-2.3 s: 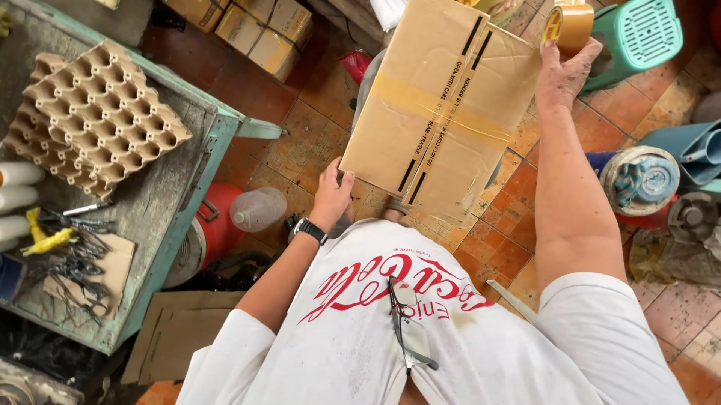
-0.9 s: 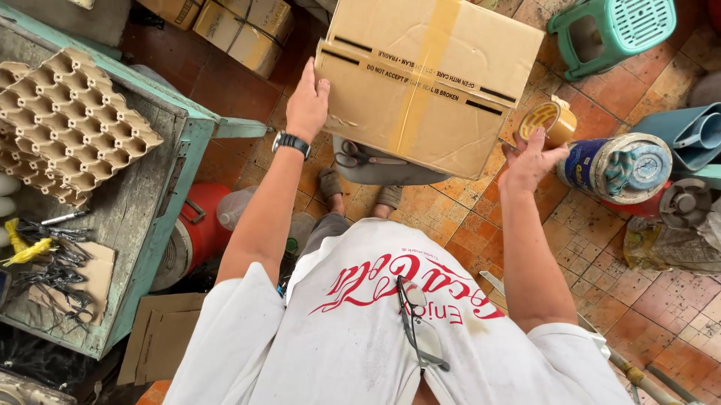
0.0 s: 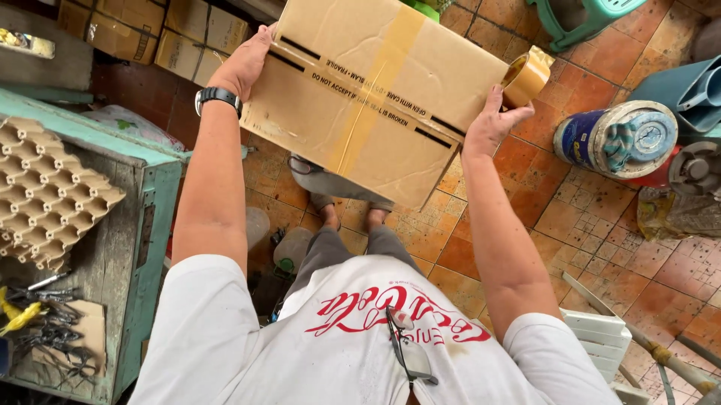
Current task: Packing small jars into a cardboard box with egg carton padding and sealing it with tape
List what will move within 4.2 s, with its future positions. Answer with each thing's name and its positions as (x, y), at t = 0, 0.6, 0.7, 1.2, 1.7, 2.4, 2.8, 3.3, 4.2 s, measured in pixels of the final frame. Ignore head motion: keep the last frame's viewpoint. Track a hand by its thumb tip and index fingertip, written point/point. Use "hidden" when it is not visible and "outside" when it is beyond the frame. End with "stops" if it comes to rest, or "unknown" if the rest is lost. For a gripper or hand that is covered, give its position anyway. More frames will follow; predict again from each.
roll of brown packing tape: (526, 77) (524, 61) (523, 58) (517, 61) (493, 96) (315, 139) (282, 56) (284, 45) (299, 41)
left hand: (265, 26)/(276, 24) (274, 17)/(279, 18) (272, 20)/(278, 16) (268, 16)/(245, 0) (251, 33)/(230, 6) (294, 123)/(294, 121) (252, 40)/(254, 44) (236, 21)/(235, 30) (244, 27)/(251, 32)
right hand: (499, 89)/(528, 102) (496, 77)/(519, 81) (494, 76)/(517, 81) (489, 76)/(511, 81) (468, 121)/(505, 118) (332, 154)/(328, 136) (298, 79)/(296, 43) (310, 70)/(307, 33) (309, 66)/(317, 44)

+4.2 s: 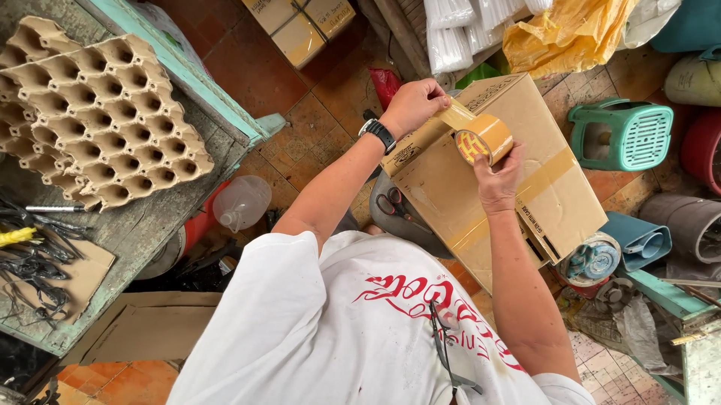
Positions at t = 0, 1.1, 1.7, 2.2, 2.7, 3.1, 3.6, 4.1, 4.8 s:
roll of brown packing tape: (483, 139) (479, 147) (476, 140) (473, 141) (474, 142) (476, 139) (477, 135) (487, 156) (563, 258)
left hand: (447, 103)/(444, 105) (439, 106)/(437, 108) (439, 106)/(437, 107) (446, 117)/(445, 115) (449, 118)/(441, 106) (439, 136)/(458, 118) (456, 159)/(467, 113) (465, 163)/(470, 115) (502, 210)/(499, 141)
right hand: (473, 157)/(492, 146) (472, 162)/(494, 147) (468, 152)/(493, 141) (466, 152)/(492, 141) (466, 153)/(494, 142) (468, 153)/(497, 141) (469, 150)/(497, 140) (472, 181)/(494, 166) (553, 253)/(573, 262)

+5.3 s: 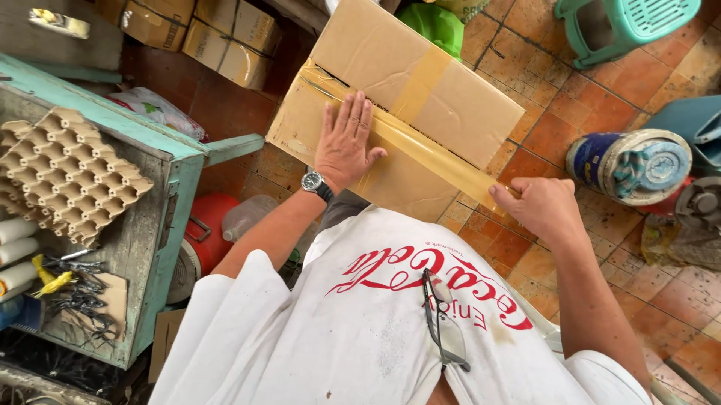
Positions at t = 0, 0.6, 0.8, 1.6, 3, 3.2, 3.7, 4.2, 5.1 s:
roll of brown packing tape: (509, 199) (497, 217) (486, 226) (458, 230) (501, 188) (500, 188) (501, 193) (502, 189) (484, 181)
left hand: (387, 150)/(368, 102) (366, 137)/(361, 110) (360, 133)/(359, 114) (353, 133)/(352, 116) (361, 135)/(354, 100) (361, 135)/(355, 99) (419, 147)/(432, 129) (431, 148)/(426, 143) (436, 132)/(444, 133)
right hand: (493, 190)/(523, 214) (483, 211)/(519, 236) (460, 227)/(491, 255) (426, 238)/(460, 265) (493, 183)/(514, 204) (492, 183)/(512, 204) (491, 186)/(510, 208) (496, 183)/(519, 204) (483, 176)/(499, 198)

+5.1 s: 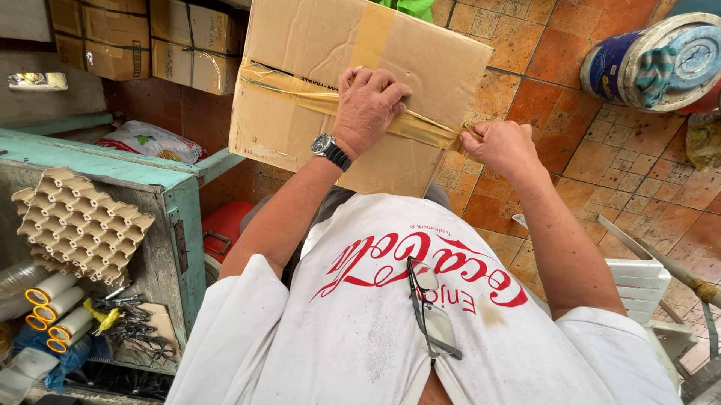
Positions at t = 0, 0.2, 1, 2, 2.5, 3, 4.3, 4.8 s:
roll of brown packing tape: (466, 139) (462, 141) (441, 146) (458, 137) (472, 134) (488, 140) (483, 125) (467, 129)
left hand: (399, 101)/(405, 100) (422, 109)/(430, 108) (318, 61)/(306, 2) (205, 54)/(210, 52) (438, 153)/(448, 143) (447, 150)/(450, 138) (472, 150)/(443, 131) (465, 144)/(446, 125)
right hand: (463, 133)/(486, 154) (460, 133)/(476, 150) (457, 134)/(479, 155) (457, 129)/(480, 138) (451, 124)/(463, 133) (455, 164)/(483, 115) (464, 146)/(477, 116) (448, 209)/(449, 199)

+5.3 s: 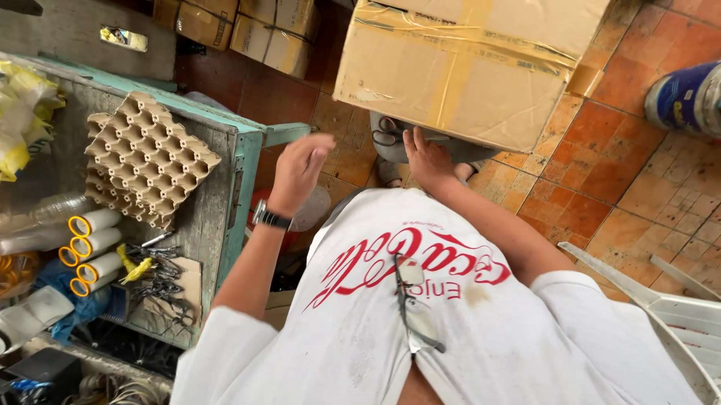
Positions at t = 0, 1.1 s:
black-handled scissors: (390, 132) (477, 166)
left hand: (324, 147)/(336, 146) (460, 175)/(462, 171)
right hand: (413, 159)/(409, 134) (533, 167)/(496, 152)

